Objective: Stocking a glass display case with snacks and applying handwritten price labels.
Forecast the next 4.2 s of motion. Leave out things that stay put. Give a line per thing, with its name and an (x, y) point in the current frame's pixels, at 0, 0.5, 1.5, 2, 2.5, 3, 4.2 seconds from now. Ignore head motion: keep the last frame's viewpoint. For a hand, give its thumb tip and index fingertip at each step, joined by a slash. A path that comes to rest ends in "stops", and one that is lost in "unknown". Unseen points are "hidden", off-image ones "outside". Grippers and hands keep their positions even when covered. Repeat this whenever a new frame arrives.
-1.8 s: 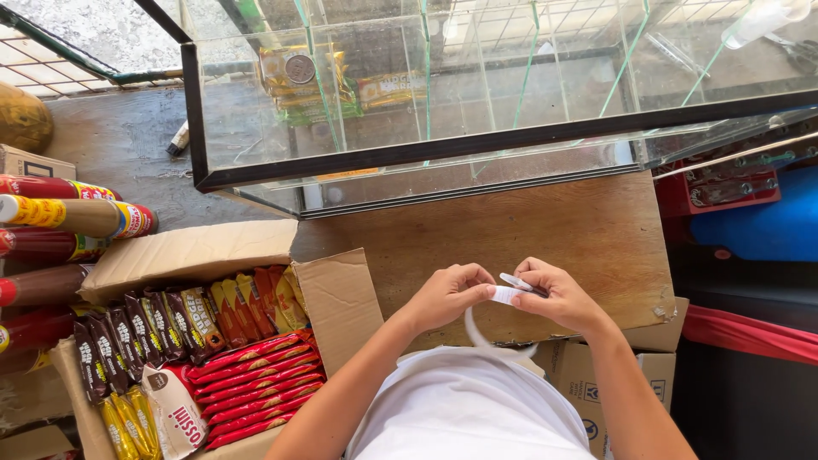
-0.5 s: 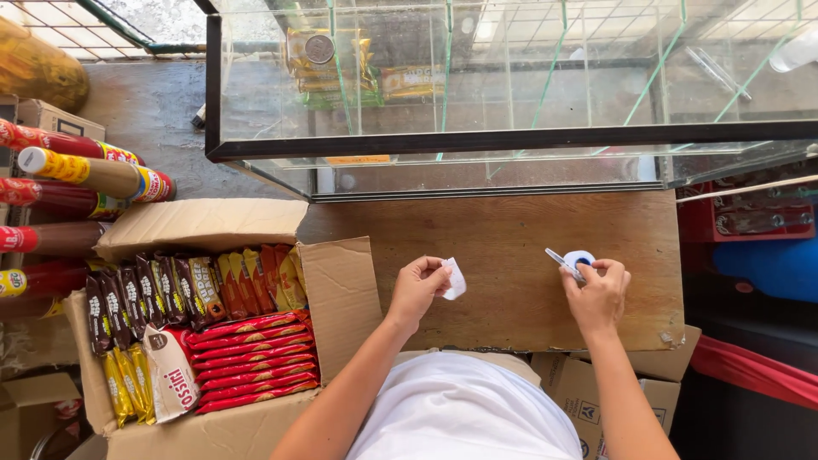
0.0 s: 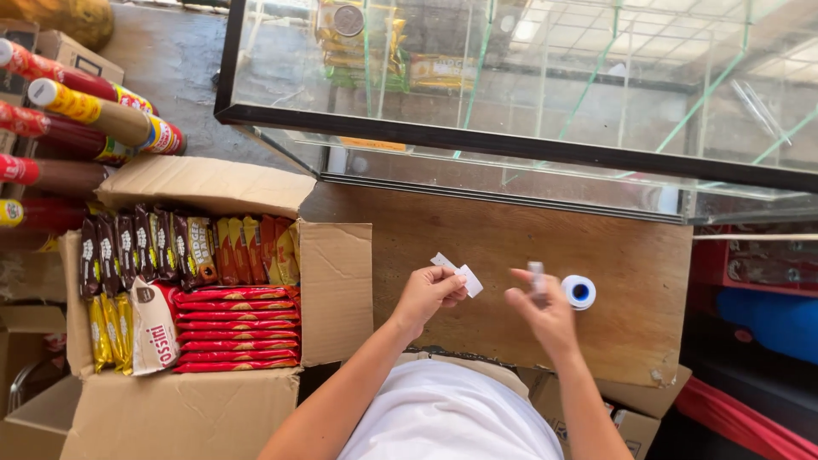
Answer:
white marker pen: (537, 281) (484, 266) (505, 245) (476, 235) (469, 229) stops
strip of white price labels: (459, 273) (466, 277) (456, 282) (443, 280) stops
left hand: (461, 276)/(463, 281) (434, 266)/(430, 246) (433, 276)/(430, 255) (426, 272)/(421, 253) stops
right hand: (516, 290)/(524, 274) (469, 281)/(470, 286) (486, 230)/(471, 235) (438, 234)/(437, 230) (435, 228)/(429, 230) stops

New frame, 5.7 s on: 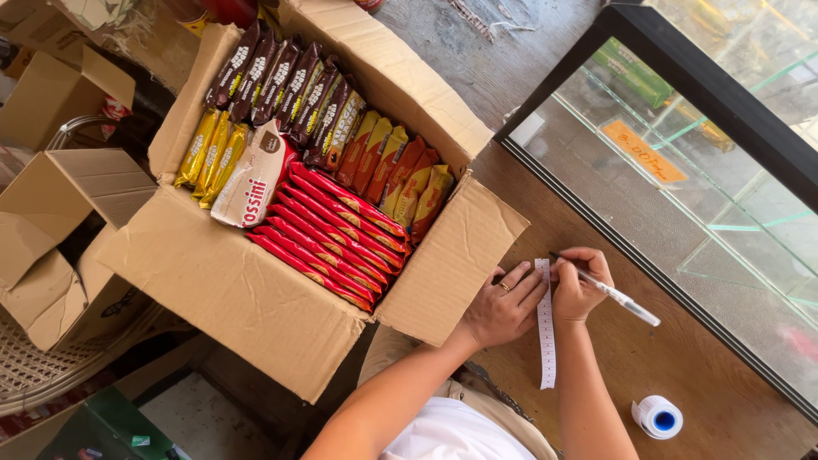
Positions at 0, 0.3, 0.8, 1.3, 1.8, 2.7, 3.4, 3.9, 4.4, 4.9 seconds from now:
white marker pen: (608, 290) (614, 300) (605, 289) (603, 290) (610, 298) (616, 300) (607, 303) (610, 310) (608, 310) (614, 319)
left hand: (536, 311)/(544, 281) (538, 311)/(546, 284) (539, 311)/(547, 283) (539, 311)/(547, 284) (541, 312)/(548, 285) (538, 313)/(547, 288) (538, 312)/(548, 287) (541, 313)/(552, 295) stops
right hand: (566, 260)/(567, 257) (572, 266)/(574, 261) (566, 263)/(560, 263) (566, 261)/(559, 263) (570, 270)/(564, 271) (571, 274)/(566, 274) (568, 276)/(563, 278) (570, 285)/(567, 286) (569, 284)/(566, 286) (575, 292)/(569, 293)

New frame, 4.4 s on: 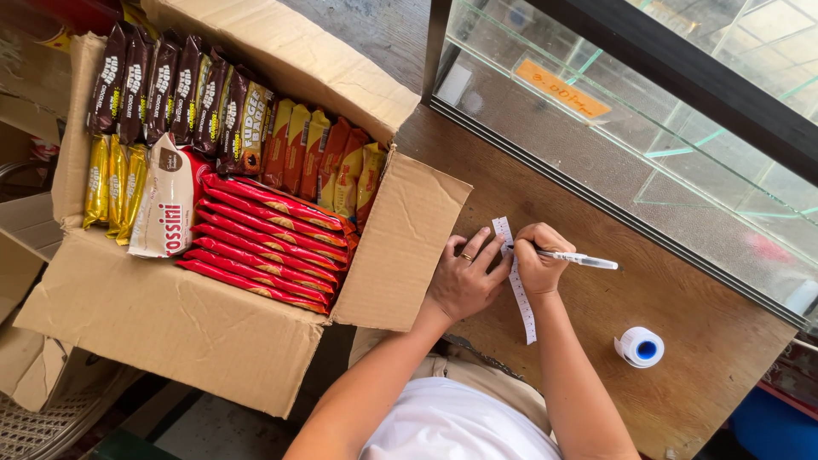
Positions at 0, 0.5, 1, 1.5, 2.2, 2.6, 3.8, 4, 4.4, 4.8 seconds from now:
white marker pen: (565, 257) (573, 265) (569, 264) (577, 272) (573, 272) (579, 284) (585, 276) (587, 290) (581, 291) (575, 289)
left hand: (502, 274)/(508, 254) (502, 270)/(510, 259) (503, 272)/(510, 258) (500, 271)/(511, 264) (502, 271)/(506, 267) (505, 281)/(511, 273) (508, 288)/(512, 276) (520, 290)/(512, 276) (522, 287)/(512, 266) (521, 285)/(515, 260)
right hand: (524, 238)/(521, 242) (531, 245)/(525, 248) (528, 245)/(524, 249) (535, 254)/(530, 256) (531, 254)/(528, 257) (536, 264)/(531, 265) (539, 264)/(534, 265) (544, 272)/(537, 272) (541, 271)/(536, 272) (536, 267)/(532, 268)

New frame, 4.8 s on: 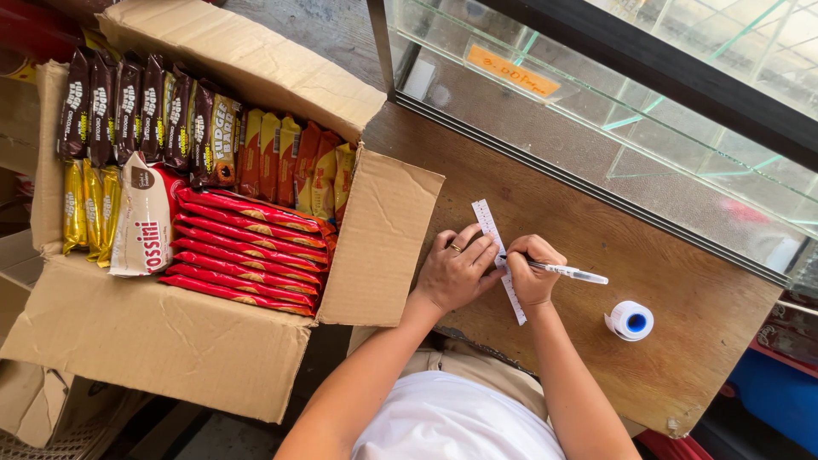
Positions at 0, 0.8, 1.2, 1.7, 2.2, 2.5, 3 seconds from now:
white marker pen: (556, 268) (564, 273) (558, 274) (562, 270) (560, 278) (560, 278) (560, 234)
right hand: (516, 251)/(512, 252) (523, 257)/(517, 259) (519, 256)/(515, 258) (521, 256)/(518, 258) (520, 261)/(516, 263) (521, 261)/(518, 263) (545, 253)/(550, 249)

